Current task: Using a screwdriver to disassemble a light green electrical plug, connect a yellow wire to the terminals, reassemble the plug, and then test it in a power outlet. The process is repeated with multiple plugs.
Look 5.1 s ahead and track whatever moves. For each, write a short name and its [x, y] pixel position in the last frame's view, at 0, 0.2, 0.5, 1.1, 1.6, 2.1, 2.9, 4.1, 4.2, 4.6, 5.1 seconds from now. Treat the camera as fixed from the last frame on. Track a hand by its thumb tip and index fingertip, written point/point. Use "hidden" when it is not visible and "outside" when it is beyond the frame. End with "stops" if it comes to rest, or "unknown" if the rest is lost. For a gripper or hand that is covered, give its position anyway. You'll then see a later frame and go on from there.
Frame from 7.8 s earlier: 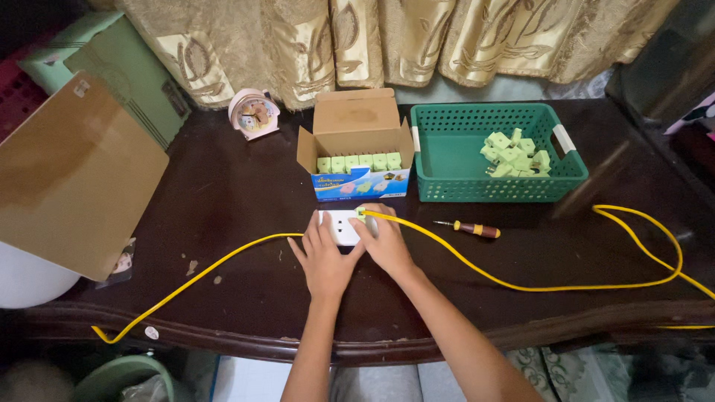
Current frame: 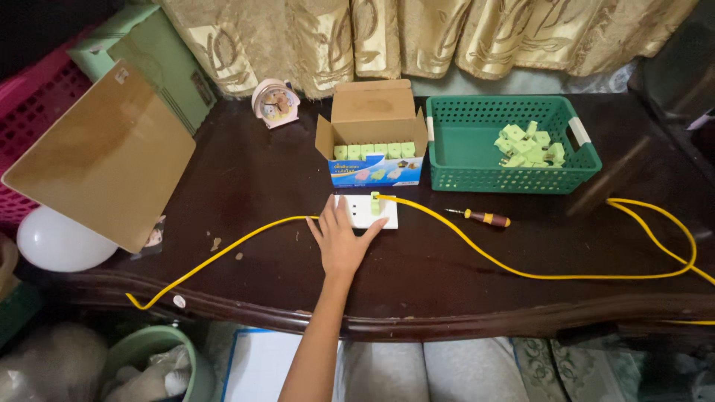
light green electrical plug: [375, 203] [375, 203] [375, 203] [379, 198] [378, 201] [378, 200] [379, 199] [383, 195] [382, 196] [402, 200] [442, 220]
long yellow wire: [581, 277] [581, 277] [581, 277] [585, 275] [584, 274] [583, 275] [584, 274] [582, 284] [582, 281] [598, 301] [611, 344]
left hand: [387, 220]/[341, 195] [388, 221]/[342, 196] [389, 220]/[344, 196] [380, 220]/[343, 197] [379, 223]/[344, 197] [379, 222]/[343, 196] [379, 223]/[344, 197] [383, 224]/[344, 200] [382, 225]/[343, 200] [386, 223]/[350, 194] [442, 234]/[440, 217]

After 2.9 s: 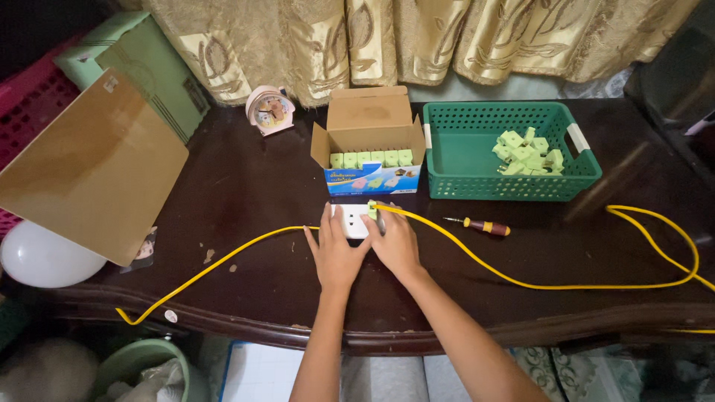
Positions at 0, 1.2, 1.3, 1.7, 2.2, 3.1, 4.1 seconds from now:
light green electrical plug: [373, 210] [377, 205] [376, 206] [396, 211] [438, 230] [445, 243] [443, 244]
long yellow wire: [582, 287] [580, 297] [580, 294] [597, 316] [612, 359] [647, 387] [647, 387]
maroon and yellow screwdriver: [478, 224] [478, 224] [478, 224] [478, 224] [478, 224] [478, 221] [456, 222]
left hand: [373, 234]/[338, 208] [377, 235]/[338, 211] [376, 236]/[337, 211] [380, 234]/[343, 206] [437, 245]/[435, 228] [446, 253]/[444, 236] [445, 255]/[441, 239]
right hand: [363, 219]/[374, 204] [368, 214]/[381, 209] [366, 215]/[380, 207] [391, 212]/[395, 216] [438, 230]/[434, 231] [487, 234]/[495, 223] [455, 221]/[454, 203]

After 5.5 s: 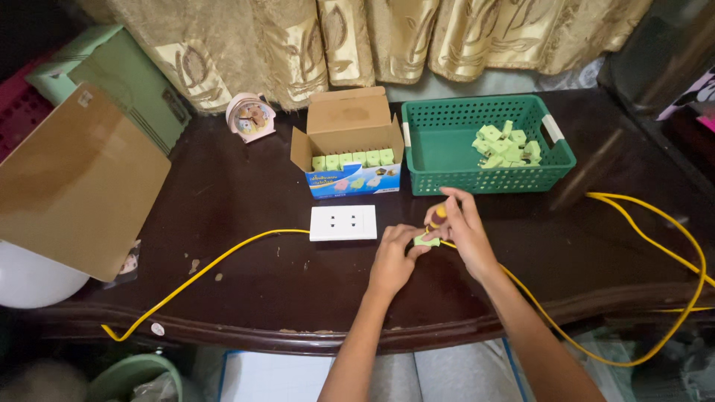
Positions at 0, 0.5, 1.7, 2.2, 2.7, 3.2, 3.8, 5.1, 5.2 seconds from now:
right hand: [448, 200]/[441, 192] [444, 200]/[432, 191] [437, 203]/[443, 202] [449, 197]/[438, 190] [445, 200]/[438, 193] [440, 206]/[434, 196] stops

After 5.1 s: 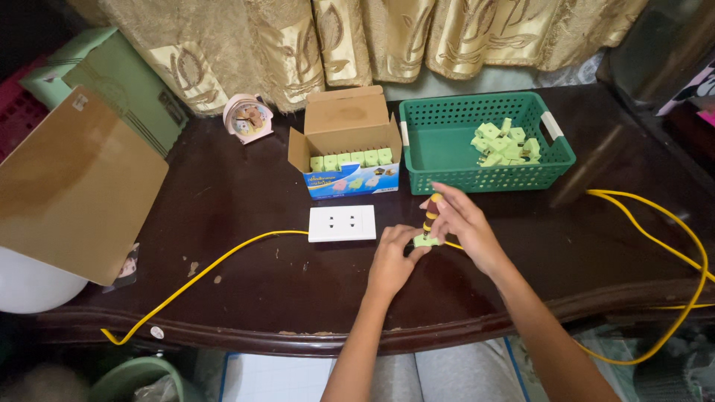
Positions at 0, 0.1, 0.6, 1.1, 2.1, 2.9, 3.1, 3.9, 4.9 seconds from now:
light green electrical plug: [426, 240] [427, 238] [427, 239] [426, 239] [429, 253] [429, 259] [429, 257] [428, 245] [425, 252]
maroon and yellow screwdriver: [431, 217] [436, 218] [435, 216] [439, 215] [448, 215] [447, 221] [443, 213] [450, 212] [459, 220]
left hand: [429, 249]/[424, 232] [428, 249]/[423, 232] [428, 249]/[424, 232] [429, 249]/[424, 231] [431, 266]/[425, 245] [435, 270]/[424, 257] [435, 269]/[424, 255] [434, 254]/[423, 242] [429, 263]/[420, 247]
right hand: [440, 202]/[432, 186] [436, 205]/[436, 190] [447, 195]/[439, 186] [442, 198]/[442, 192] [462, 194]/[463, 198] [460, 195]/[461, 201] [457, 195]/[460, 199] [467, 192]/[467, 196] [461, 230]/[466, 215]

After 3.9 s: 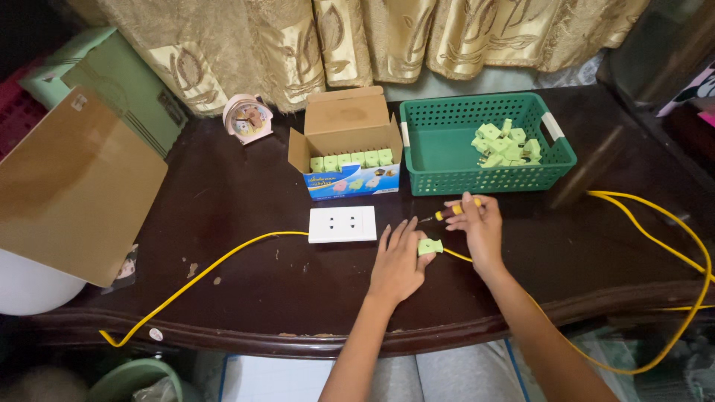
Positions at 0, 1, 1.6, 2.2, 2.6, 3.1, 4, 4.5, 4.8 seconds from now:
small metal plug prong: hidden hidden hidden hidden hidden hidden [408, 247] [391, 249] [393, 249]
left hand: [434, 255]/[423, 243] [430, 263]/[421, 247] [426, 259]/[418, 244] [420, 244]/[424, 240] [425, 272]/[418, 231] [423, 274]/[416, 235] [403, 245]/[406, 244] [384, 250]/[382, 252] [397, 257]/[387, 247]
right hand: [467, 193]/[467, 197] [462, 231]/[467, 215] [442, 255]/[455, 255] [442, 258]/[453, 261] [441, 258]/[451, 259] [442, 253]/[454, 254] [448, 249]/[457, 252] stops

